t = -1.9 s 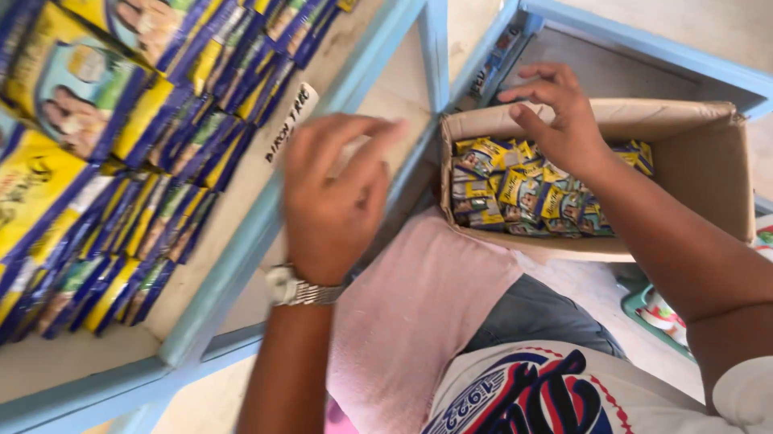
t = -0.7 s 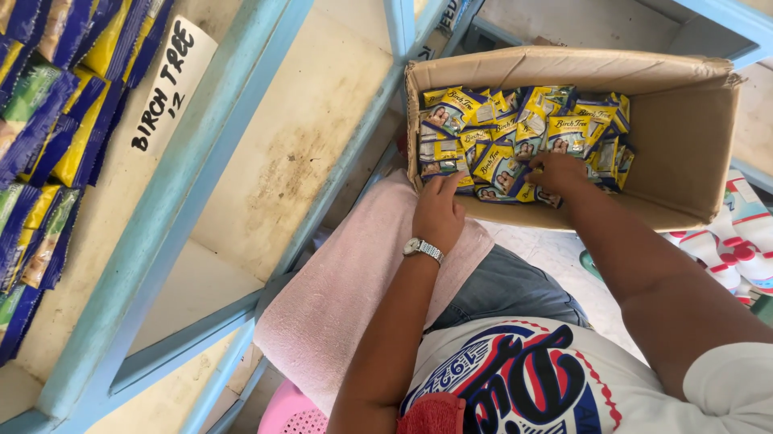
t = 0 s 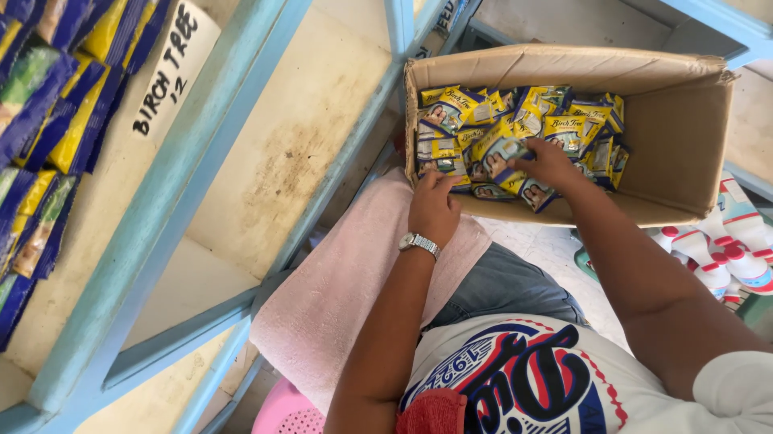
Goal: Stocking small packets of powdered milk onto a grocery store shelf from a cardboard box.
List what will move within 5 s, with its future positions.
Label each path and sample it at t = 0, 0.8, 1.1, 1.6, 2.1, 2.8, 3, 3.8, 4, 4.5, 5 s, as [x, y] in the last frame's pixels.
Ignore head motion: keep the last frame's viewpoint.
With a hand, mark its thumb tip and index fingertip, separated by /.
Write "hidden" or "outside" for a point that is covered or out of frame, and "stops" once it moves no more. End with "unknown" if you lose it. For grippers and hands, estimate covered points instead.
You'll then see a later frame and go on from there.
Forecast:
yellow and blue Birch Tree milk packet: [501, 153] [446, 180] [442, 179] [443, 182] [456, 193] [447, 238] [436, 232] [428, 249] [421, 256] [425, 243] [412, 235]
left hand: [451, 199]/[460, 178] [457, 174]/[450, 160] [465, 183]/[452, 163] [455, 174]/[443, 165] [457, 189]/[449, 174] [435, 227]/[424, 197] [413, 208]/[413, 198] [417, 223]/[407, 205] [413, 220]/[406, 210] [428, 218]/[422, 209] [417, 215]/[411, 212]
right hand: [510, 166]/[522, 160] [470, 159]/[469, 158] [471, 158]/[470, 156] [466, 170]/[457, 167] [476, 167]/[478, 185] [461, 200]/[461, 186] [458, 213]/[461, 200] [450, 212]/[449, 198] [443, 220]/[436, 195] [447, 198]/[439, 179] [435, 216]/[430, 204]

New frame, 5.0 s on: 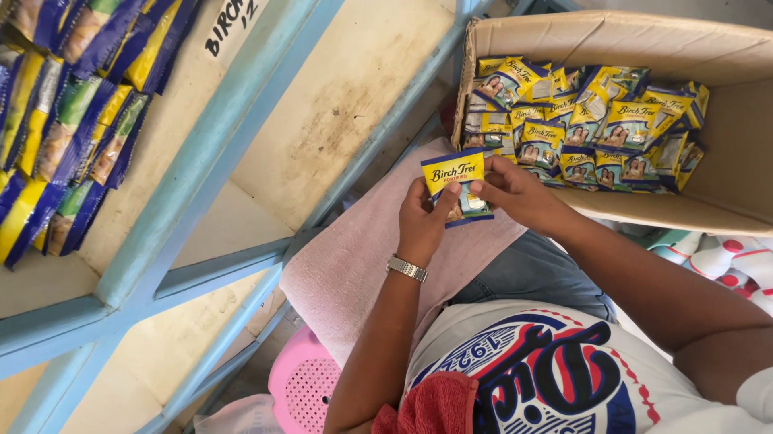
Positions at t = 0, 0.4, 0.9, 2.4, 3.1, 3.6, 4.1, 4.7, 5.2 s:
yellow and blue Birch Tree milk packet: [458, 187] [455, 195] [478, 180] outside hidden hidden hidden hidden hidden
left hand: [455, 185]/[448, 182] [438, 178]/[445, 188] [463, 190]/[460, 185] [259, 109]/outside unknown
right hand: [473, 188]/[469, 176] [472, 191]/[478, 184] [493, 160]/[499, 164] outside unknown

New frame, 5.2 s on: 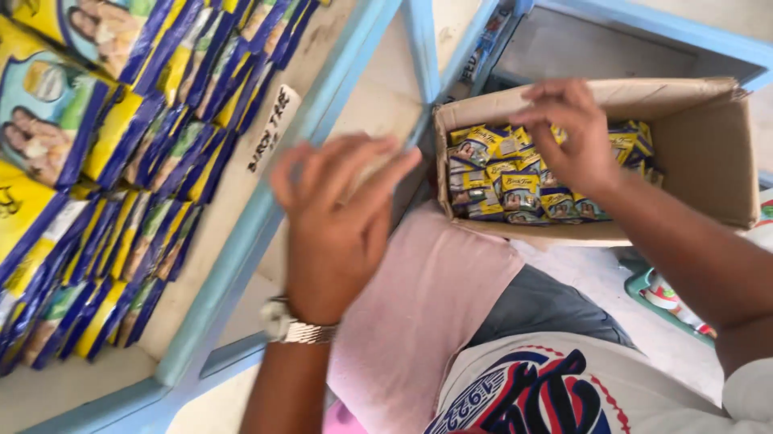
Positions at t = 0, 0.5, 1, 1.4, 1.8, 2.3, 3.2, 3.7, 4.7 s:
yellow and blue Birch Tree milk packet: [521, 193] [521, 193] [516, 190] [514, 187] [497, 193] [493, 212] [471, 223] [467, 227] [437, 258]
left hand: [381, 191]/[412, 154] [488, 216]/[494, 196] [484, 234]/[491, 220] [484, 232]/[491, 220] [486, 230]/[491, 216] [492, 223]/[484, 212] [466, 232]/[466, 219] [455, 240]/[457, 231] [430, 239]/[415, 233]
right hand: [538, 121]/[520, 116] [529, 195]/[518, 187] [494, 217]/[487, 196] [491, 210]/[485, 202] [511, 187]/[503, 179] [518, 204]/[500, 191] [478, 205]/[475, 202] [479, 203]/[476, 200] [451, 244]/[443, 232]

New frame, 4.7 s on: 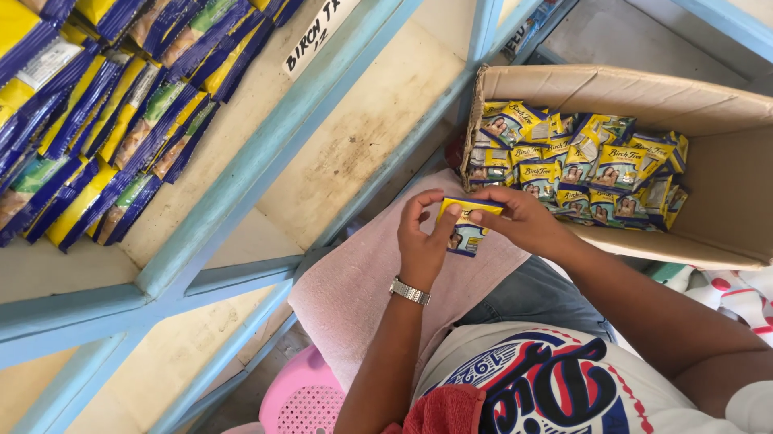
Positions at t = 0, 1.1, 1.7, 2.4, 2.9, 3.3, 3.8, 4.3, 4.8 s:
yellow and blue Birch Tree milk packet: [467, 225] [496, 218] [499, 223] [457, 192] [456, 185] [464, 178] [471, 97] outside hidden
left hand: [455, 208]/[441, 198] [473, 219]/[464, 218] [501, 238]/[491, 223] [453, 211]/[453, 205] [455, 211]/[451, 197] [458, 213]/[447, 186] [463, 171]/[419, 113] outside outside
right hand: [474, 219]/[466, 206] [504, 179]/[502, 184] [500, 188]/[499, 190] [483, 210]/[481, 176] [490, 204]/[484, 175] [498, 196]/[491, 165] [527, 126]/[525, 78] outside unknown

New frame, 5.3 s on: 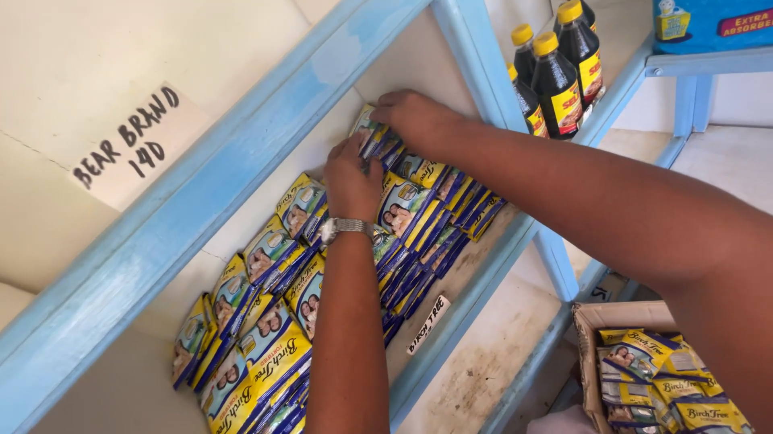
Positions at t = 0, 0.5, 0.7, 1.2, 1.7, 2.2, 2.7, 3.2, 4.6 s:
yellow and blue Birch Tree milk packet: [376, 135] [372, 137] [372, 143] [375, 144] hidden hidden hidden hidden [369, 154]
yellow and blue Birch Tree milk packet: [665, 367] [665, 367] [665, 367] [665, 367] [665, 367] [665, 367] [665, 367] [674, 379] [510, 336]
left hand: [375, 159]/[365, 132] [382, 155]/[380, 131] [383, 155]/[376, 130] [400, 160]/[382, 137] [386, 148]/[369, 126] [491, 212]/[496, 193] [656, 412]/[658, 392] outside/[658, 421] [597, 372]/[555, 325]
right hand: [399, 132]/[374, 118] [382, 126]/[370, 117] [384, 132]/[374, 128] [391, 140]/[380, 128] [467, 194]/[442, 180] [678, 338]/[663, 327] outside/[690, 429] [697, 403]/[685, 393] [598, 339]/[592, 317]

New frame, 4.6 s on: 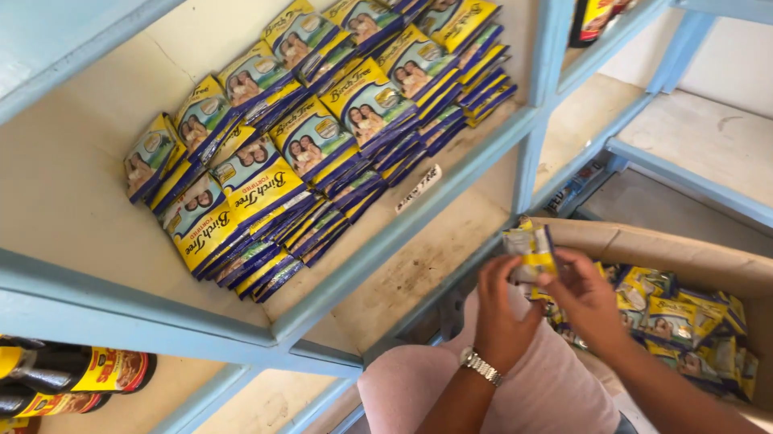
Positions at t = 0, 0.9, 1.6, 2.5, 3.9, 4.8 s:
yellow and blue Birch Tree milk packet: [530, 253] [337, 259] [352, 250] [338, 263] [336, 252] [327, 269]
left hand: [546, 306]/[521, 259] [386, 281]/[394, 291] [417, 289]/[414, 280] [390, 281]/[391, 275] [404, 284]/[394, 275] [390, 279]/[392, 275]
right hand: [549, 278]/[549, 258] [409, 302]/[408, 292] [428, 260]/[429, 265] [417, 282]/[413, 256] [426, 271]/[421, 261] [403, 299]/[405, 271]

